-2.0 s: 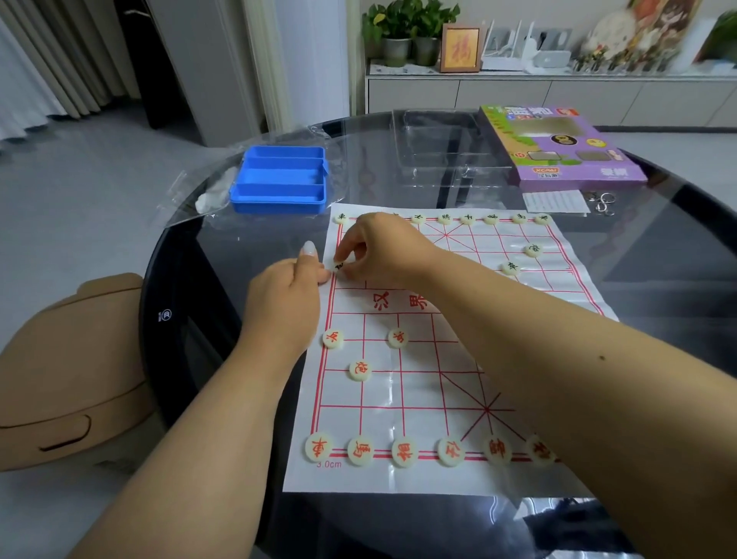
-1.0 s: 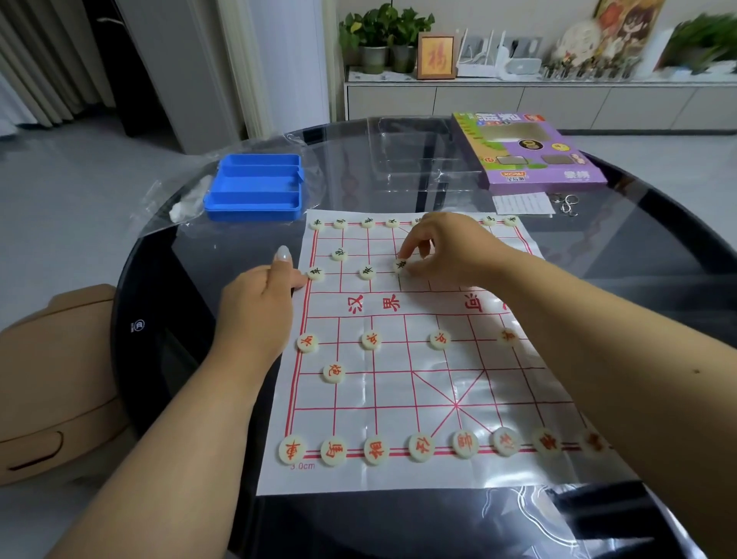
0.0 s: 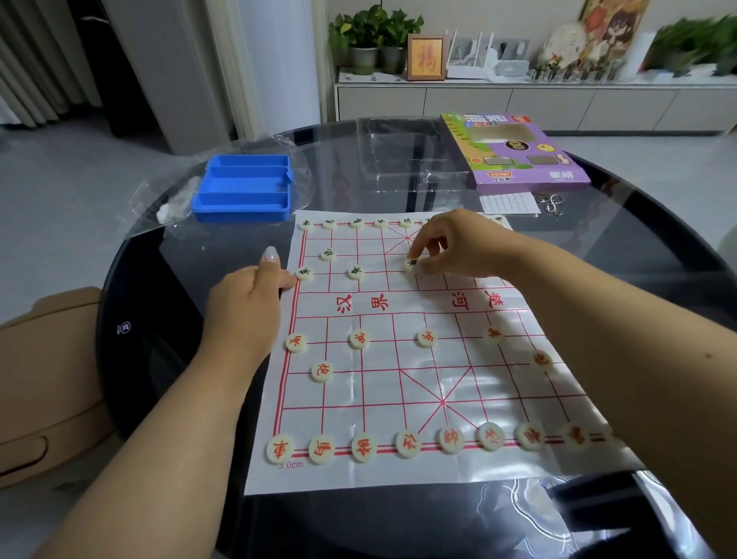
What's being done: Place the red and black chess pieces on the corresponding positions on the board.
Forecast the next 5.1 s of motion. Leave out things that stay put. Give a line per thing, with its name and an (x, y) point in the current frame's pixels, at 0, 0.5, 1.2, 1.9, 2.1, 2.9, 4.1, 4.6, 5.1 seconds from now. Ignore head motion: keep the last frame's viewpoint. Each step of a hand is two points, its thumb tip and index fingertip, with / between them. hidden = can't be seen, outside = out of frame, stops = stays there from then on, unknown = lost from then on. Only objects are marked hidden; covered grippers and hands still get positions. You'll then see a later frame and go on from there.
round chess piece with black character: (411, 263) (433, 240) (528, 267) hidden hidden hidden hidden hidden (528, 263)
left hand: (269, 248)/(298, 277) (269, 245)/(300, 275) (275, 248)/(303, 274) (273, 248)/(303, 276) (273, 248)/(304, 277) (272, 249)/(299, 276) (271, 249)/(299, 274) (265, 247)/(302, 274) (249, 239)/(274, 247)
right hand: (412, 265)/(407, 258) (432, 244)/(428, 236) (525, 269)/(526, 263) (478, 266)/(470, 249) (475, 269)/(465, 251) (414, 273)/(407, 254) (472, 269)/(464, 258) (458, 254)/(456, 244) (373, 261)/(371, 258)

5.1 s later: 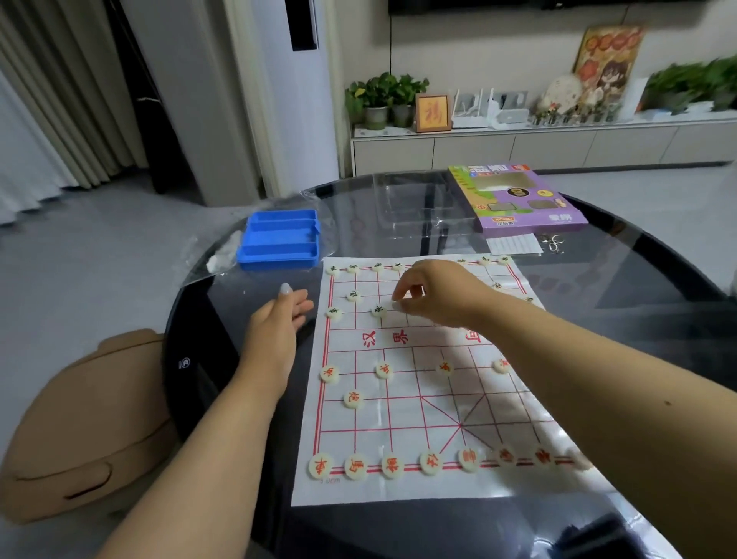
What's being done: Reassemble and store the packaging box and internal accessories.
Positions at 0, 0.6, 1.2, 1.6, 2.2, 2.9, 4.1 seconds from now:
blue plastic case with clear lid: (280, 239) (280, 239) (266, 236) (267, 222) (310, 193) (436, 190) (481, 222)
left hand: (288, 284)/(307, 290) (248, 263)/(271, 274) (224, 258)/(245, 267) (219, 254)/(241, 263) (252, 206)/(237, 205) (376, 210)/(342, 160) (441, 244)/(452, 237)
right hand: (392, 300)/(390, 297) (310, 258)/(308, 247) (274, 259)/(289, 256) (283, 227)/(299, 235) (327, 195)/(345, 215) (513, 154)/(503, 162) (550, 181)/(516, 208)

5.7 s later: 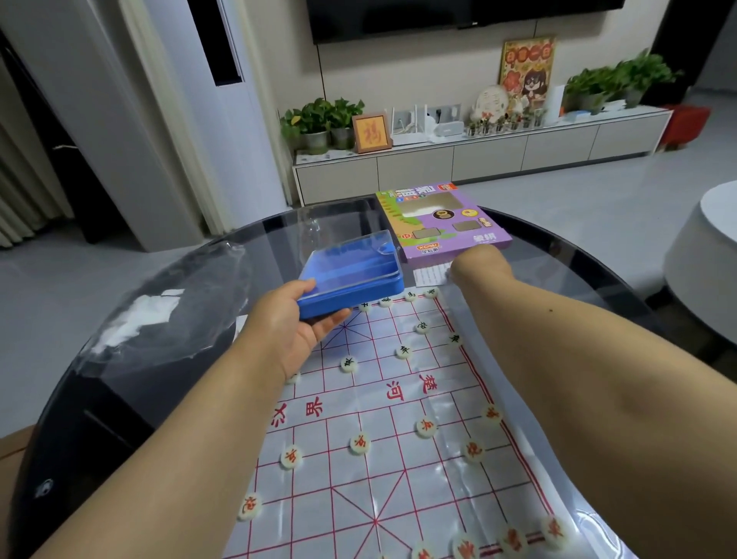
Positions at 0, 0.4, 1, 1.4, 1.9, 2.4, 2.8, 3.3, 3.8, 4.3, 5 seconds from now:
blue plastic case with clear lid: (350, 274) (341, 276) (306, 254) (272, 230) (289, 219) (312, 219) (327, 224) (338, 223) (327, 227) (309, 215) (333, 212)
small white instruction sheet: hidden hidden (413, 240) (364, 225) (333, 242) (337, 245) hidden hidden hidden hidden hidden
clear plastic packaging tray: (336, 227) (336, 227) (336, 227) (336, 227) (336, 227) (336, 227) (336, 227) (326, 230) (318, 233) (310, 212) (349, 219)
left hand: (320, 285)/(321, 290) (311, 287)/(313, 292) (272, 265)/(277, 270) (237, 236)/(242, 239) (262, 224)/(265, 227) (283, 217)/(284, 217) (329, 219)/(294, 214) (325, 239)/(311, 235) (318, 236)/(310, 250) (298, 230)/(298, 236) (317, 227)/(320, 234)

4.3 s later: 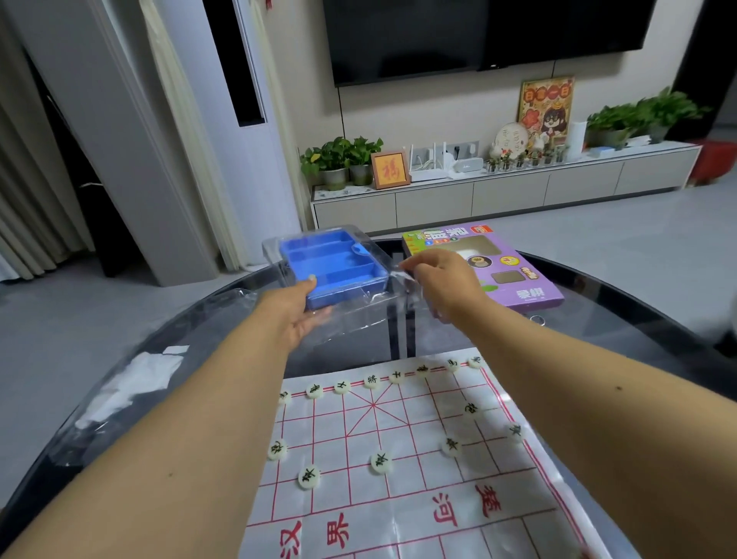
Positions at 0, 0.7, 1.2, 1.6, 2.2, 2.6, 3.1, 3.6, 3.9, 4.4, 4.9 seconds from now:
blue plastic case with clear lid: (332, 264) (361, 265) (370, 274) (384, 278) (388, 272) (379, 274) (374, 275) (377, 282) (381, 275) (383, 267) (430, 253)
clear plastic packaging tray: (343, 286) (404, 309) (435, 325) (460, 332) (464, 325) (440, 327) (431, 326) (436, 340) (449, 352) (446, 346) (604, 323)
metal ring puzzle: (537, 322) (535, 339) (559, 354) (536, 227) (481, 299) (454, 298) (443, 303) (451, 309) (461, 304) (481, 295) (504, 285)
metal ring puzzle: (517, 320) (517, 320) (517, 320) (517, 320) (517, 320) (517, 320) (520, 342) (551, 273) (426, 280) (402, 325) (428, 310)
left hand: (319, 282)/(319, 287) (342, 283)/(345, 289) (354, 294)/(355, 302) (367, 298)/(364, 306) (372, 288)/(372, 298) (361, 291)/(364, 298) (359, 295)/(363, 299) (363, 298)/(356, 305) (377, 285)/(372, 298) (374, 282)/(376, 293) (415, 271)/(413, 277)
right hand: (422, 267)/(400, 263) (530, 339)/(544, 335) (544, 337)/(573, 353) (522, 221)/(528, 242) (466, 276)/(474, 277) (528, 313)/(519, 317) (522, 343)/(546, 345) (542, 274)/(560, 264) (426, 277)/(439, 271) (428, 296)/(428, 290) (520, 255)/(573, 261)

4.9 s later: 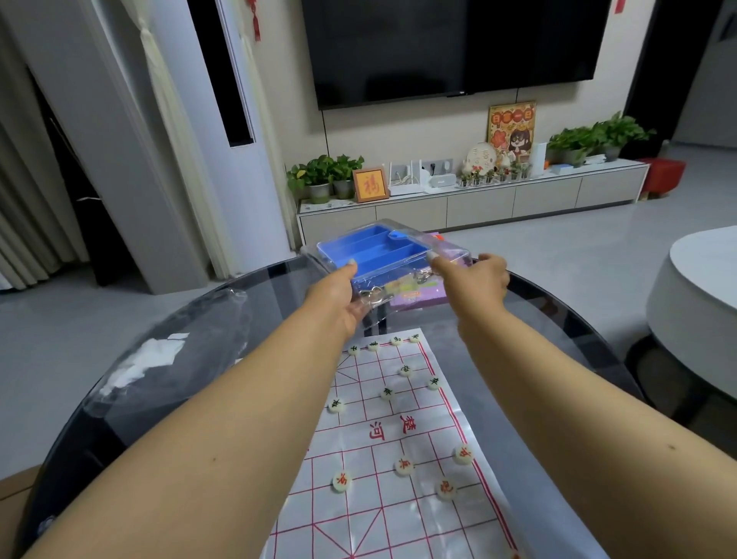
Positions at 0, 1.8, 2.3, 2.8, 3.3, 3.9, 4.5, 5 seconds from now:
blue plastic case with clear lid: (372, 254) (362, 256) (378, 274) (393, 286) (407, 269) (392, 275) (366, 291) (336, 298)
clear plastic packaging tray: (389, 271) (386, 275) (402, 291) (413, 298) (423, 284) (412, 287) (389, 300) (355, 297)
metal ring puzzle: (423, 275) (463, 260) (481, 262) (486, 275) (496, 270) (469, 274) (407, 294) hidden
metal ring puzzle: (373, 296) (456, 290) (484, 303) (484, 307) (478, 293) (429, 304) (361, 314) hidden
purple cardboard chess box: (424, 288) (328, 289) (320, 214) (331, 243) (323, 251) (319, 258) (324, 274) (284, 291)
left hand: (361, 267)/(362, 272) (290, 280)/(296, 282) (269, 252)/(289, 245) (292, 279)/(310, 242) (285, 297)/(314, 254) (289, 300)/(320, 260) (300, 286)/(326, 268) (283, 283)/(307, 269)
right hand: (429, 254)/(473, 259) (464, 243)/(444, 254) (477, 251)/(462, 261) (488, 257)/(471, 268) (500, 250)/(479, 261) (471, 262)/(461, 270) (421, 273)/(398, 293) (368, 289)/(418, 262)

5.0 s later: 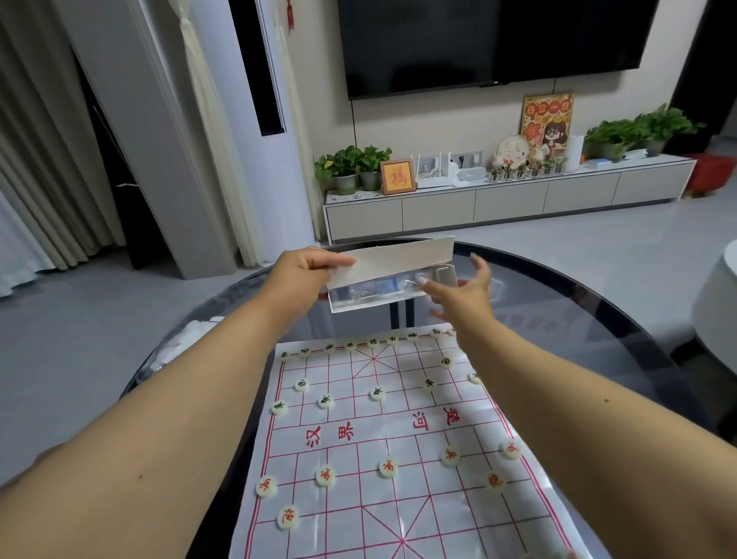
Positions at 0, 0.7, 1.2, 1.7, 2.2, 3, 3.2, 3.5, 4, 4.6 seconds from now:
blue plastic case with clear lid: (378, 288) (389, 276) (381, 266) hidden hidden hidden hidden hidden hidden hidden
clear plastic packaging tray: (397, 287) (381, 277) (376, 266) hidden hidden hidden hidden hidden hidden hidden
purple cardboard chess box: (391, 272) (386, 264) (380, 254) (380, 252) (381, 254) (381, 260) (381, 259) (383, 262) (382, 262) (394, 275)
left hand: (329, 271)/(355, 258) (330, 286)/(326, 259) (326, 273)/(330, 252) (335, 267)/(331, 243) (334, 264)/(331, 240) (333, 268)/(333, 252) (333, 268)/(332, 253) (334, 273)/(332, 258) (329, 255)/(325, 263) (343, 258)/(338, 277)
right hand: (413, 280)/(461, 254) (443, 260)/(436, 254) (427, 257)/(429, 238) (425, 256)/(428, 226) (426, 259)/(428, 230) (427, 256)/(432, 237) (427, 254)/(435, 234) (427, 254)/(436, 240) (424, 253)/(437, 240) (434, 268)/(450, 257)

